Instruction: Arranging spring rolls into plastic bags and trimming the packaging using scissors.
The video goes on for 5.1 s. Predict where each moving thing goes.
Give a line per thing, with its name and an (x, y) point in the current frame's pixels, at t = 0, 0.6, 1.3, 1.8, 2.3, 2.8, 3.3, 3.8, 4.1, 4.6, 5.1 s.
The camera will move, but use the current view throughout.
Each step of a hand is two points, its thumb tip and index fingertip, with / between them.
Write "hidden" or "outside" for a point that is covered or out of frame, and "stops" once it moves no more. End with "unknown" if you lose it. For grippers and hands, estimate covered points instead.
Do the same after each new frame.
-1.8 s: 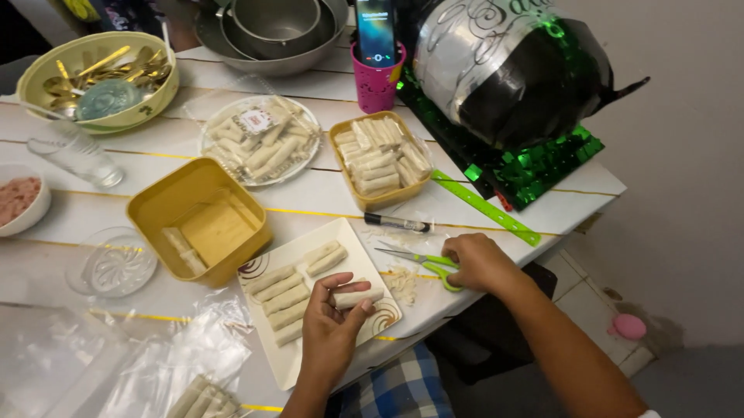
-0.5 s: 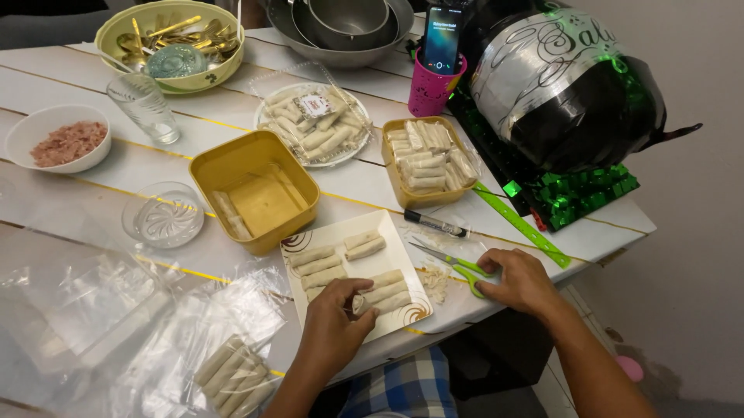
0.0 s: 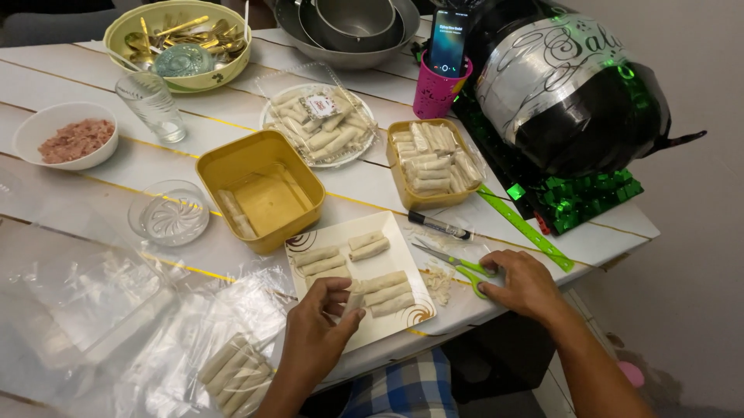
spring roll: (352, 304) (351, 308) (343, 312) (350, 307) (339, 341) (312, 374) (299, 392) (280, 413) outside outside outside
left hand: (361, 311)/(350, 285) (362, 314)/(349, 290) (347, 323)/(348, 305) (358, 314)/(362, 301) (338, 347)/(328, 325) (319, 383)/(308, 362) (294, 410)/(292, 393) outside/(272, 416) outside/(273, 416) outside/(267, 414) outside/(238, 405)
right hand: (480, 288)/(481, 266) (366, 318)/(359, 290) (404, 300)/(402, 272) (410, 317)/(405, 295) (347, 360)/(337, 309) (320, 384)/(314, 367) (315, 390)/(310, 374) (294, 412)/(287, 391) outside/(280, 386) outside/(269, 391) outside/(264, 385)

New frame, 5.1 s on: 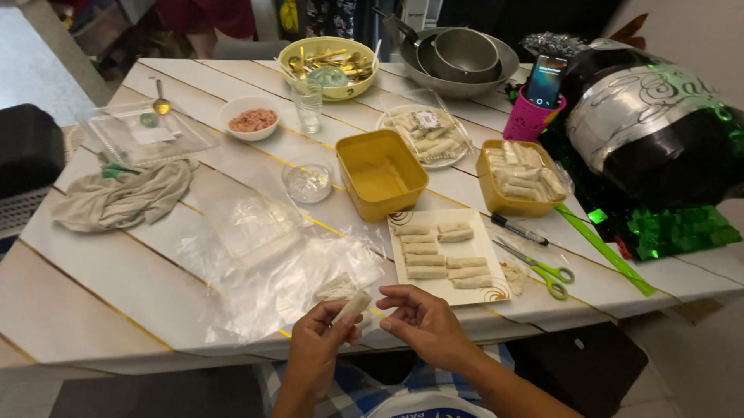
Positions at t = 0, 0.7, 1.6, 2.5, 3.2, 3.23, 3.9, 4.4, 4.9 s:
green-handled scissors: (536, 266) (536, 266) (536, 266) (538, 265) (534, 271) (536, 270) (553, 273) (573, 280) (542, 294)
spring roll: (352, 309) (365, 316) (376, 322) (399, 297) (441, 279) (443, 279) (473, 251) (481, 244) (510, 247)
left hand: (352, 313)/(357, 304) (361, 318)/(368, 312) (379, 324)/(379, 321) (399, 292)/(403, 292) (443, 278)/(444, 274) (445, 276)/(446, 273) (476, 247)/(475, 247) (482, 242)/(483, 242) (511, 242)/(509, 246)
right hand: (382, 324)/(379, 293) (386, 325)/(380, 295) (389, 327)/(385, 305) (555, 278)/(556, 267) (558, 292)/(555, 275) (558, 292)/(555, 272) (568, 296)/(567, 274) (576, 303)/(576, 279) (544, 321)/(541, 292)

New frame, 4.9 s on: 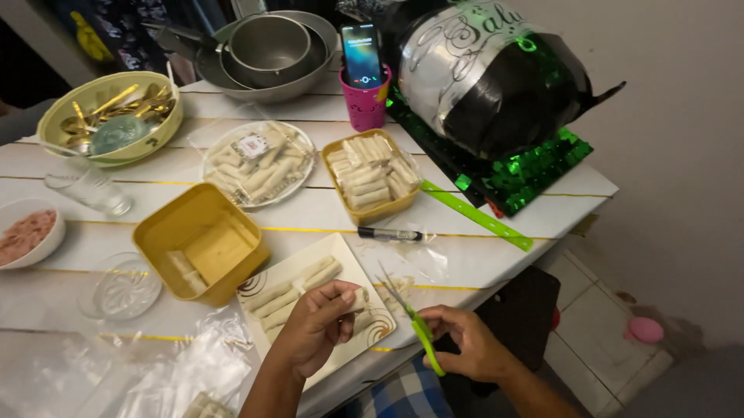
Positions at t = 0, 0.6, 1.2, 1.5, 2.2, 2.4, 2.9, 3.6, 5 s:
spring roll: (355, 298) (371, 296) (370, 299) (371, 302) stops
left hand: (353, 294)/(356, 296) (376, 291)/(373, 300) (374, 289)/(375, 298) (374, 294)/(374, 301) (376, 302)/(376, 309) (377, 302)/(378, 309) (379, 297)/(379, 307) (380, 295)/(383, 295) (381, 299)/(385, 302)
right hand: (422, 360)/(415, 319) (419, 361)/(411, 325) (420, 368)/(412, 331) (419, 367)/(411, 332) (416, 368)/(407, 334) (414, 368)/(408, 334) (412, 362)/(406, 339) (430, 359)/(416, 334) (429, 368)/(411, 350)

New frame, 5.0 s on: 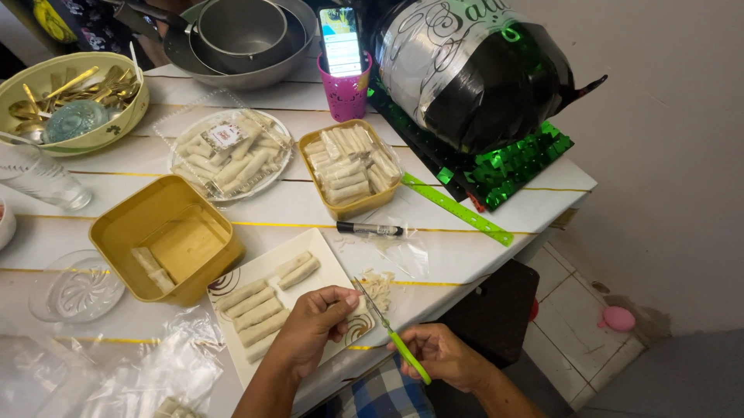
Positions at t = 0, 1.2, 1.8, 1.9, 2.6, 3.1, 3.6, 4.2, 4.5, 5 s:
green-handled scissors: (393, 333) (397, 266) (388, 261) stops
spring roll: (348, 303) (298, 353) (266, 415) outside outside outside outside outside (128, 417) (135, 394)
left hand: (357, 298)/(361, 301) (307, 359)/(310, 337) outside/(270, 400) outside/(261, 412) outside outside outside/(117, 417) outside/(116, 417) outside/(107, 414) (88, 377)/(81, 346)
right hand: (405, 368)/(388, 349) (422, 279)/(410, 261) outside/(268, 395) outside outside (135, 395)/(124, 396) (139, 393)/(130, 396) (128, 396)/(119, 389) outside/(126, 407) (145, 394)/(141, 385)

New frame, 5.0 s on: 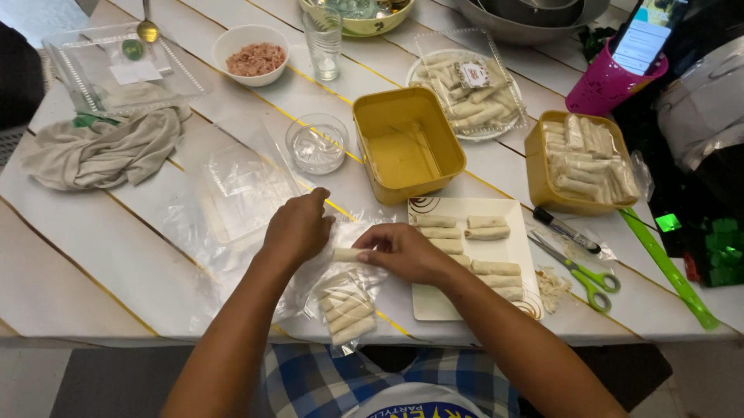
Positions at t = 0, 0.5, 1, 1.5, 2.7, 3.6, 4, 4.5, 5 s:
spring roll: (351, 254) (384, 238) (381, 197) (324, 215) (352, 226) (353, 220) (354, 231) (349, 235) (346, 250)
clear plastic bag of spring rolls: (345, 308) (345, 308) (348, 307) (343, 306) (348, 298) stops
left hand: (324, 221)/(323, 194) (328, 225)/(330, 225) (347, 246)/(355, 238) (314, 262)/(323, 257) (332, 241)/(336, 242) (324, 232)/(330, 226) (326, 231)/(329, 226) (328, 223)/(329, 219) (325, 222)/(327, 218)
right hand: (360, 259)/(354, 250) (389, 243)/(377, 233) (381, 206)/(379, 189) (325, 226)/(323, 209) (357, 237)/(354, 224) (356, 233)/(354, 221) (362, 243)/(360, 235) (359, 234)/(355, 234) (358, 251)/(359, 246)

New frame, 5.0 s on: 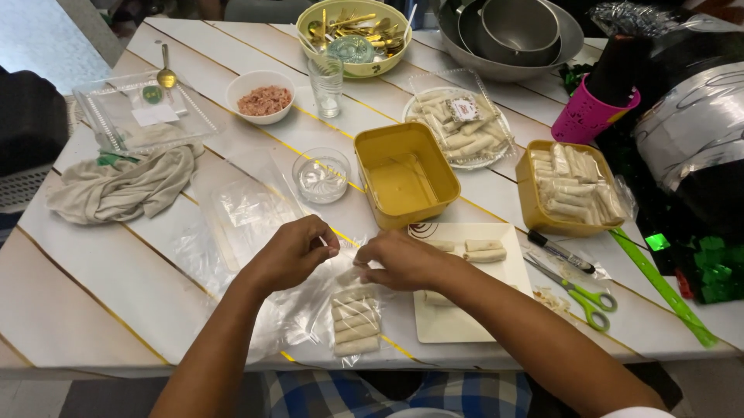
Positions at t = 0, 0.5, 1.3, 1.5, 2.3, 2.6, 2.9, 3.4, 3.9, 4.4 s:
spring roll: (352, 275) (354, 280) (361, 278) (358, 283) (353, 284) (359, 281) (362, 284) (348, 281) (342, 286) (341, 287)
left hand: (332, 249)/(334, 245) (342, 252)/(341, 247) (345, 250)/(346, 246) (349, 251)/(352, 248) (350, 264)/(351, 260) (349, 263)/(348, 265) (356, 275)/(354, 270) (358, 294)/(355, 272) (342, 279)/(350, 277) (331, 269)/(344, 268)
right hand: (364, 276)/(365, 271) (372, 271)/(374, 269) (378, 277)/(373, 263) (376, 282)/(378, 265) (360, 274)/(363, 271) (385, 276)/(379, 265) (382, 276)/(386, 266) (371, 263)/(373, 262) (362, 273)/(360, 273) (365, 271)/(361, 270)

